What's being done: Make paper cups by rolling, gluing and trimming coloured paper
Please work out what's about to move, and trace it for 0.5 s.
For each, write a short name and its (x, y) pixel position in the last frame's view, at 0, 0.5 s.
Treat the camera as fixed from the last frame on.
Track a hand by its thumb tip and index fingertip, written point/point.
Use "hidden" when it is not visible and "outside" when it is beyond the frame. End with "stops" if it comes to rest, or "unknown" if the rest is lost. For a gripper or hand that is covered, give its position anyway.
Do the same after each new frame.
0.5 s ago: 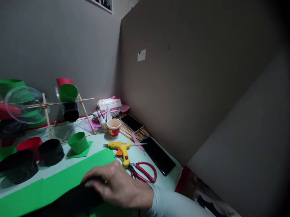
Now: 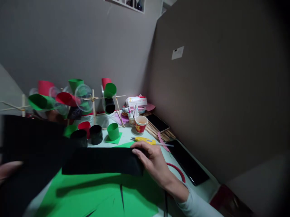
narrow black paper strip: (102, 161) (88, 160)
right hand: (133, 150)/(129, 150) (120, 169)/(119, 161)

